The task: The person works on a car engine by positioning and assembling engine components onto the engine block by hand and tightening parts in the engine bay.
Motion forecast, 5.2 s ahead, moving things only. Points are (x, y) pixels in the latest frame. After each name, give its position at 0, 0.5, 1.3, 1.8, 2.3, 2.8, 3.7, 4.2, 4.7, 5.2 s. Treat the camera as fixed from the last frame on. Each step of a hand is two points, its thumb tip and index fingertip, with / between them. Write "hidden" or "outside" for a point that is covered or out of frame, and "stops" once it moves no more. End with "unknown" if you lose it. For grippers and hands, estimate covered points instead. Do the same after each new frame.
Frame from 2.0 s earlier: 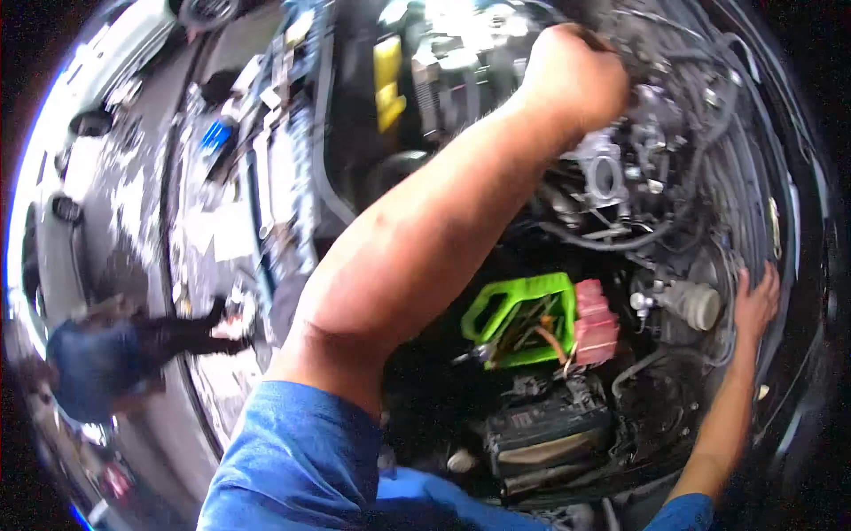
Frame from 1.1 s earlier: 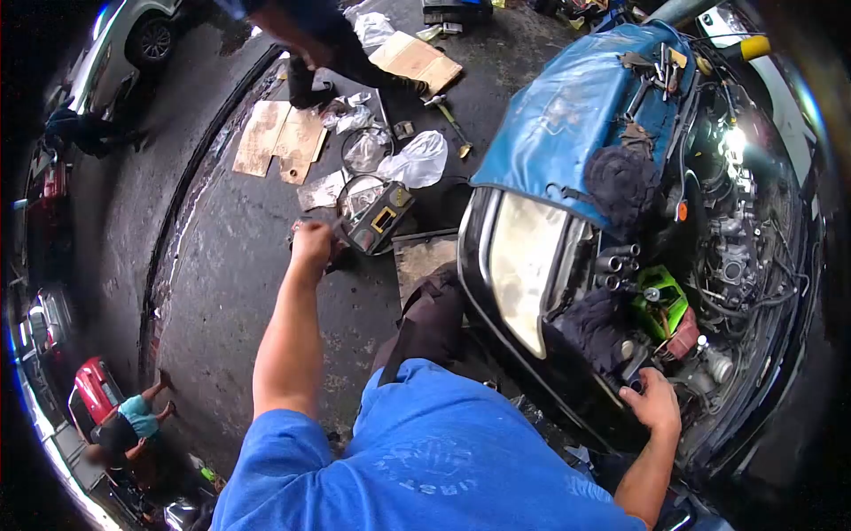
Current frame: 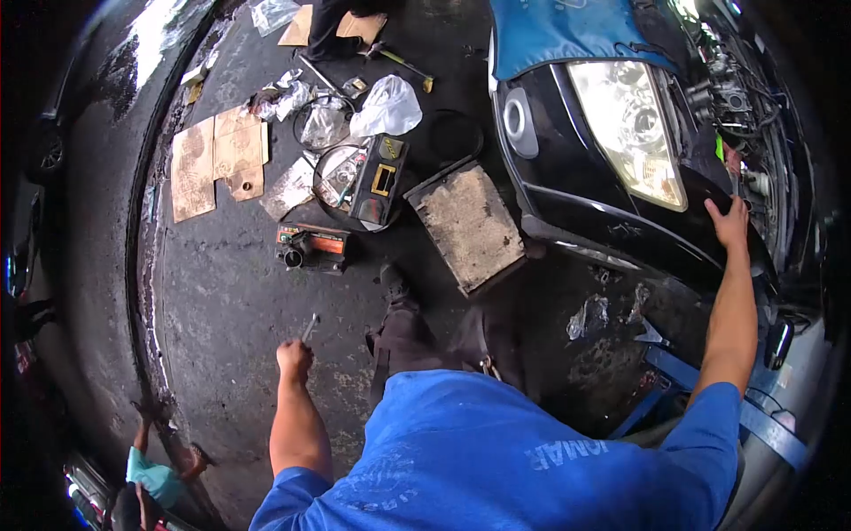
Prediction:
silver ratchet wrench: (310, 329) (309, 319) (307, 318) (302, 329) (385, 59) outside (699, 28) (697, 31) (687, 37) (714, 34)
left hand: (301, 342)/(303, 343) (304, 338)/(304, 335) (295, 335)/(298, 333) (291, 337)/(295, 339) (361, 67)/(361, 66) outside unknown
right hand: (711, 203)/(735, 195) (712, 205)/(737, 197) (714, 212)/(739, 203) (718, 215)/(741, 206) (721, 210)/(744, 199) (757, 135)/(766, 133) (686, 14)/(681, 20) (687, 18)/(679, 22) (680, 23)/(673, 29) (706, 17)/(701, 17)

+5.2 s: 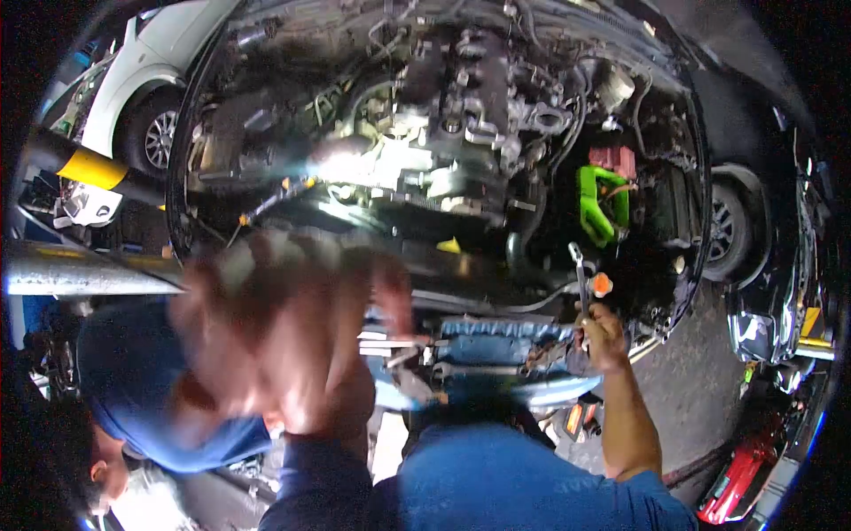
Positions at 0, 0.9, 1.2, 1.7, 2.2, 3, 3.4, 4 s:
silver ratchet wrench: (581, 276) (479, 34) (471, 34) (458, 34) (445, 34) hidden hidden hidden
left hand: (205, 391)/(254, 399) (443, 76)/(416, 77) (444, 78)/(417, 78) (436, 81)/(414, 77) (434, 87)/(419, 82) (439, 85)/(416, 79) (437, 85)/(415, 85) (442, 88)/(414, 78)
right hand: (586, 318)/(578, 317) (481, 33)/(479, 34) (488, 33)/(492, 37) (484, 31)/(488, 38) (443, 24)/(443, 25) (486, 36)/(487, 43) (438, 28)/(433, 33) (475, 30)/(467, 33)

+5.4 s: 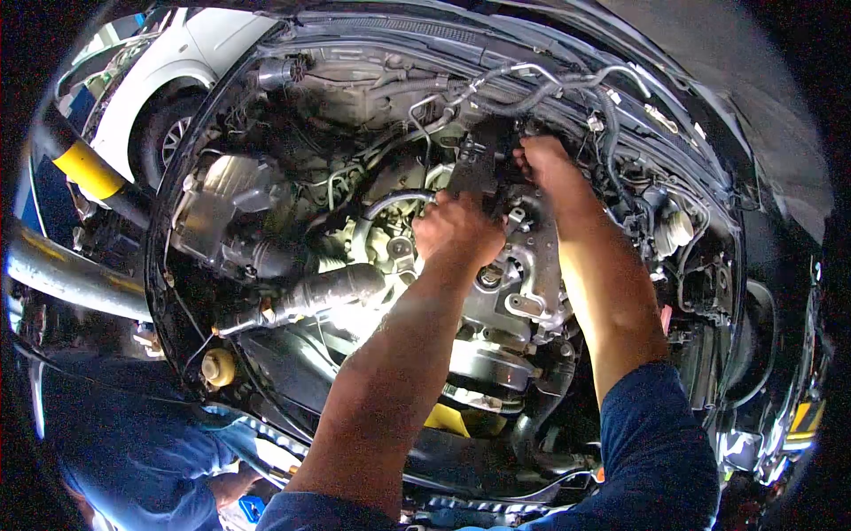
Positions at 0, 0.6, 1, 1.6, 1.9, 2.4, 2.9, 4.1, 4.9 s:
silver ratchet wrench: (520, 137) (542, 140) (537, 142) (529, 144) (525, 145) hidden hidden (498, 229) (524, 243)
dark rag: hidden hidden hidden hidden hidden hidden hidden (571, 517) (632, 291)
left hand: (498, 219)/(463, 204) (499, 221)/(461, 206) (499, 221)/(463, 202) (497, 223)/(467, 203) (503, 221)/(466, 200) (478, 220)/(457, 196) (482, 217)/(472, 196) (461, 202)/(456, 182) (478, 225)/(464, 206)
right hand: (518, 140)/(518, 145) (549, 136)/(546, 140) (546, 150)/(540, 143) (520, 149)/(523, 151) (533, 149)/(539, 147) (539, 143)/(537, 137) (599, 225)/(575, 220) (579, 525)/(586, 512) (620, 302)/(621, 275)

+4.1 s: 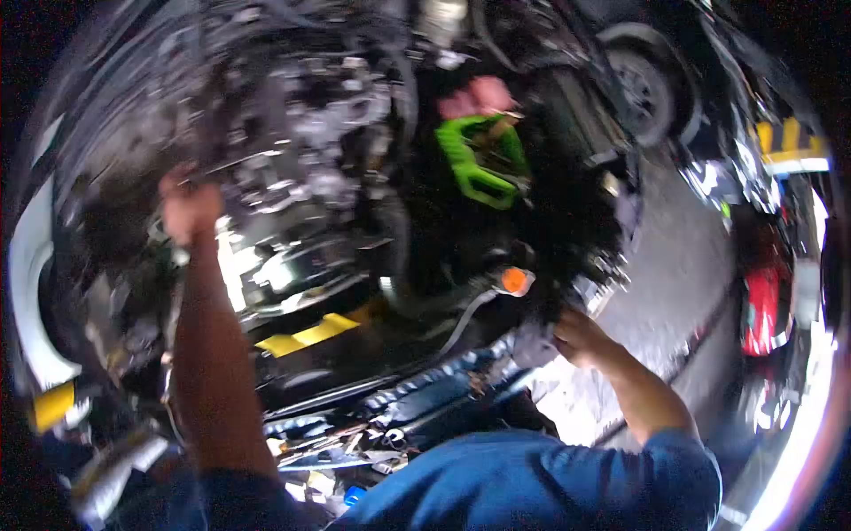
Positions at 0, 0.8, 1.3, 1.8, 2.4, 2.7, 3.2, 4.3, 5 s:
dark rag: (535, 341) (346, 103) (234, 95) (228, 85) (230, 80) hidden hidden hidden hidden
left hand: (194, 173)/(181, 166) (197, 184)/(184, 181) (195, 171)/(177, 181) (194, 172)/(183, 182) (199, 175)/(187, 184) (200, 190)/(178, 185) (115, 319)/(93, 330) (117, 317)/(93, 318) (120, 312)/(98, 311)
right hand: (551, 346)/(547, 328) (341, 124)/(325, 102) (234, 96)/(225, 69) (236, 67)/(225, 56) (244, 56)/(229, 60) (254, 46)/(252, 43) (254, 52)/(244, 48) (247, 70)/(257, 63) (270, 47)/(254, 41)

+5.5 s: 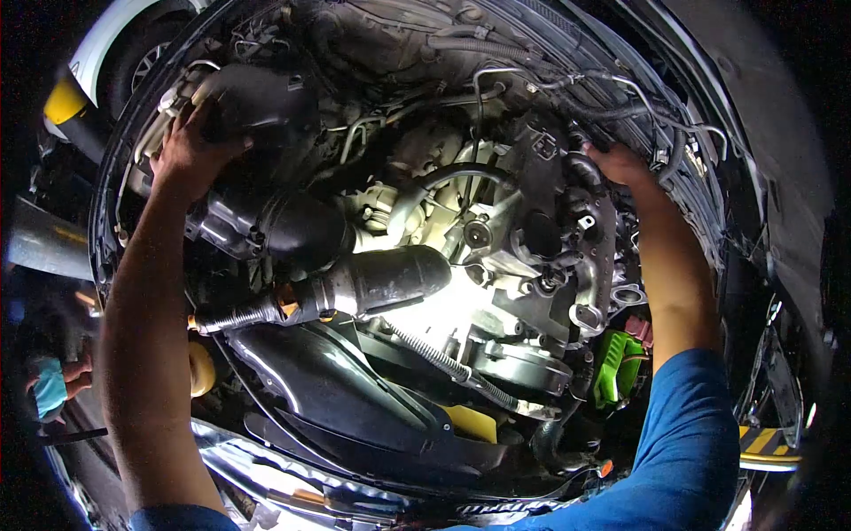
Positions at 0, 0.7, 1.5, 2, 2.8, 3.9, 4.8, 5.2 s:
right hand: (582, 148)/(607, 151) (585, 156)/(596, 152) (607, 163)/(606, 150) (623, 168)/(603, 141) (574, 144)/(599, 143) (601, 164)/(599, 164) (622, 168)/(605, 139) (621, 170)/(606, 140)

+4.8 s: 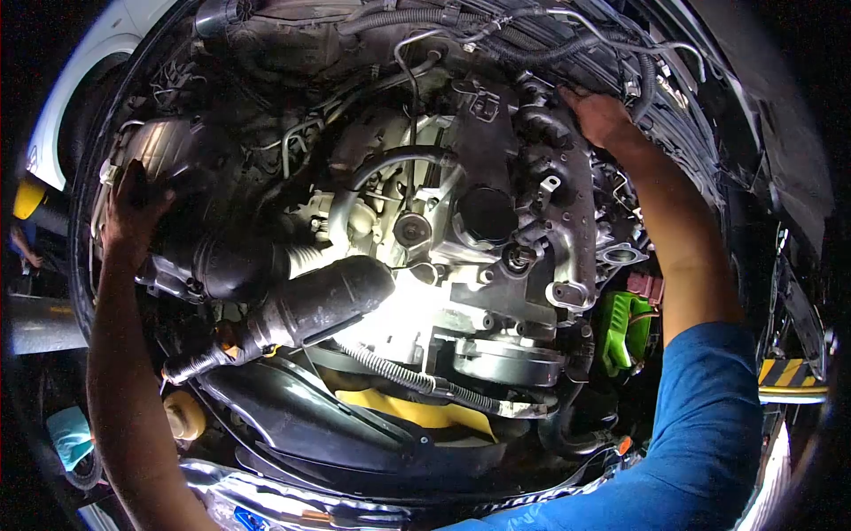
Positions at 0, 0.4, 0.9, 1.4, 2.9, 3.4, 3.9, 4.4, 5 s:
right hand: (588, 112)/(561, 84) (587, 115)/(562, 85) (587, 111)/(567, 87) (542, 103)/(565, 92) (533, 100)/(562, 98) (575, 101)/(576, 94) (583, 113)/(584, 112) (600, 127)/(602, 124) (587, 119)/(590, 119)

